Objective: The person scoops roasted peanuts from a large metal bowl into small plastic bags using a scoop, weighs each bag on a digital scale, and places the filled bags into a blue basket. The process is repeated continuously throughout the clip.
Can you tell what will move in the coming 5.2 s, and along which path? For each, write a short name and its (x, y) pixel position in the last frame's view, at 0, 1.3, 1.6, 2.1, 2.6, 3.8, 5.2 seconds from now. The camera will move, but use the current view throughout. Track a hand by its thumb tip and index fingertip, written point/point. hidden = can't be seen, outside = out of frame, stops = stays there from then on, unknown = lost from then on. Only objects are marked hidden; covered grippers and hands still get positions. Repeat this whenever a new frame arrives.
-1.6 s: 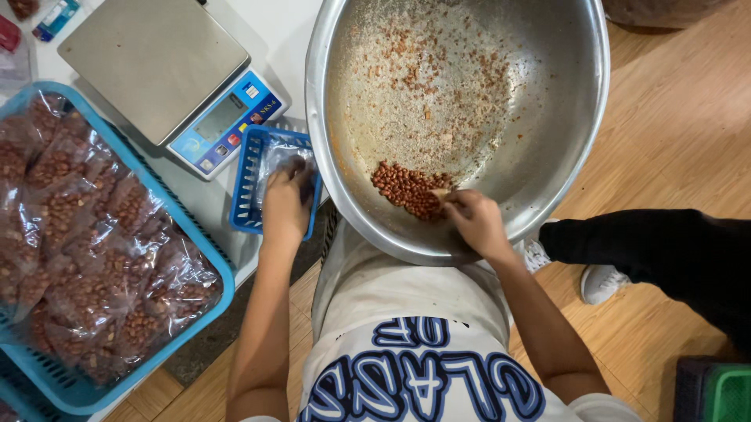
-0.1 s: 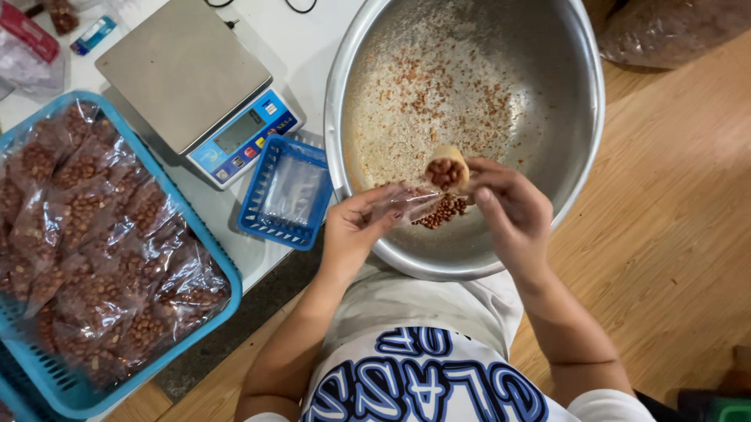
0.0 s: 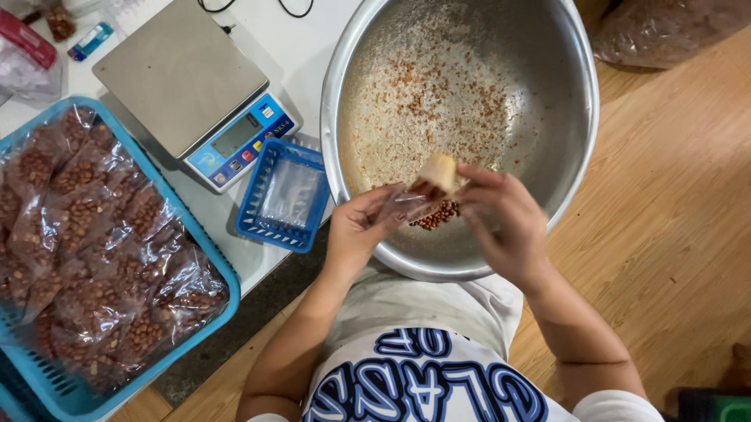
small yellowish scoop: (438, 173) (440, 161) (426, 172) (435, 176) (483, 192) (392, 207) (428, 213)
small clear peanut bag: (405, 204) (396, 212) (401, 209) (413, 213) (224, 96) (203, 95) (203, 95)
small clear peanut bag: hidden hidden hidden hidden hidden (291, 195) (366, 210)
left hand: (405, 215)/(398, 185) (398, 218)/(395, 177) (405, 214)/(404, 178) (415, 213)/(414, 178) (200, 78)/(214, 77) (285, 182)/(282, 176) (346, 194)/(355, 168)
right hand: (462, 205)/(458, 199) (458, 184)/(453, 183) (447, 194)/(444, 193) (456, 202)/(453, 197) (499, 195)/(499, 194) (417, 209)/(411, 211) (436, 222)/(436, 217)

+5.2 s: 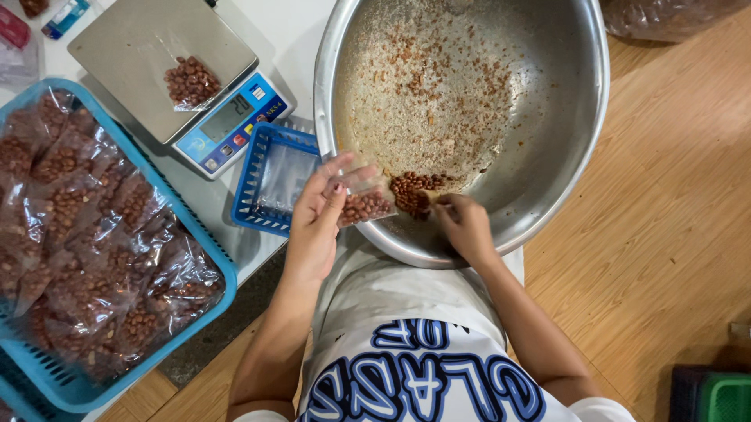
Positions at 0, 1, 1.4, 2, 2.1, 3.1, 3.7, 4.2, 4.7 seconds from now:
small yellowish scoop: (427, 200) (426, 145) (414, 190) (400, 179) (400, 171) (401, 192) (435, 179) (429, 185) (460, 180)
small clear peanut bag: (189, 80) (189, 80) (187, 80) (338, 192) (380, 224) (396, 257) (172, 74) outside hidden
small clear peanut bag: (361, 202) (377, 210) (173, 65) (164, 87) (164, 87) (164, 87) (179, 82) outside hidden
left hand: (340, 185)/(349, 156) (372, 194)/(383, 189) (153, 61)/(145, 54) (313, 162)/(324, 163) (378, 195)/(381, 197) (404, 240)/(413, 215) (144, 62)/(141, 44) outside (111, 285)/(7, 316)
right hand: (435, 210)/(435, 204) (441, 171)/(442, 166) (428, 205)/(425, 198) (421, 191)/(419, 190) (423, 183)/(418, 185) (429, 196)/(423, 196) (458, 186)/(456, 182) (455, 191)/(450, 189) (479, 192)/(480, 186)

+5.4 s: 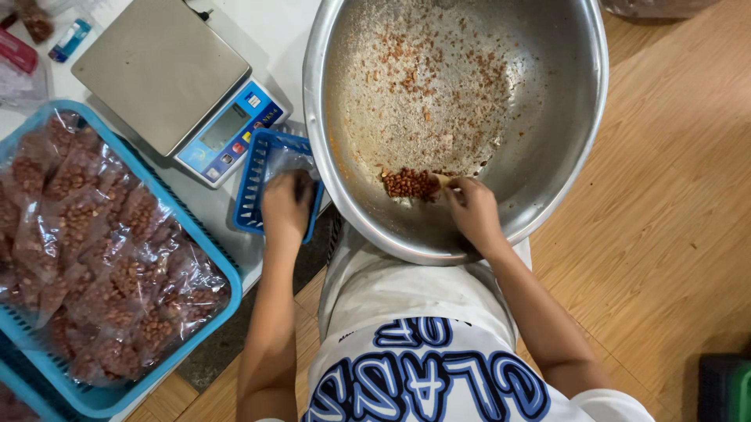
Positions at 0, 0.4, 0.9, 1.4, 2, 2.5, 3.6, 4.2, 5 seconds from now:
small yellowish scoop: (439, 183) (379, 186) (419, 176) (470, 173) (400, 182) (388, 182) (463, 189) (412, 170) (418, 171)
small clear peanut bag: (287, 168) (291, 188) (392, 203) (362, 184) (341, 217) (365, 232) (350, 215) (378, 225) (258, 133)
left hand: (308, 185)/(309, 179) (273, 189)/(269, 182) (396, 210)/(384, 179) (337, 185)/(347, 171) (310, 202)/(322, 176) (353, 230)/(357, 202) (325, 204)/(334, 175) (374, 227)/(371, 188) (242, 128)/(254, 118)
right hand: (446, 192)/(447, 188) (401, 189)/(398, 187) (443, 212)/(439, 202) (480, 175)/(484, 175) (414, 189)/(417, 185) (415, 189)/(406, 189) (472, 202)/(476, 199) (438, 191)/(433, 183) (430, 184)/(429, 177)

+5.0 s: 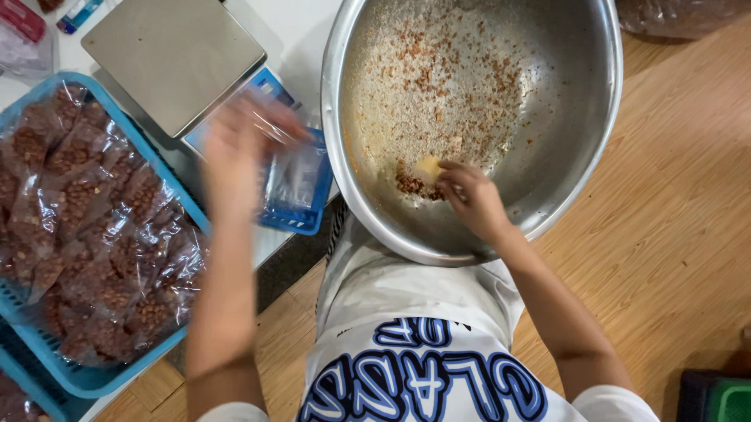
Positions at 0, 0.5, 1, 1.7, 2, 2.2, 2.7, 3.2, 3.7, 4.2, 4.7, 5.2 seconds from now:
small yellowish scoop: (427, 170) (465, 175) (469, 191) (427, 186) (450, 178) (455, 177) (470, 170) (470, 185) (468, 178) (458, 182) (437, 195) (476, 170)
small clear peanut bag: (272, 120) (177, 76) (182, 76) (182, 76) (182, 76) (175, 75) (196, 89) (434, 231) (434, 230) hidden hidden hidden
left hand: (258, 113)/(270, 104) (146, 42)/(113, 21) (323, 187)/(313, 172) (295, 161)/(282, 142) (125, 50)/(90, 29) (140, 51)/(117, 40) (156, 91)/(132, 77) (433, 218)/(447, 188) (436, 213)/(449, 185) (196, 285)/(208, 267) (63, 274)/outside outside
right hand: (438, 184)/(437, 177) (492, 196)/(480, 184) (479, 203)/(481, 198) (451, 193)/(447, 190) (474, 191)/(466, 189) (481, 195)/(473, 192) (493, 191)/(487, 187) (496, 213)/(491, 206) (494, 202)/(487, 196) (485, 198)/(478, 191) (465, 206)/(458, 202) (499, 181)/(494, 177)

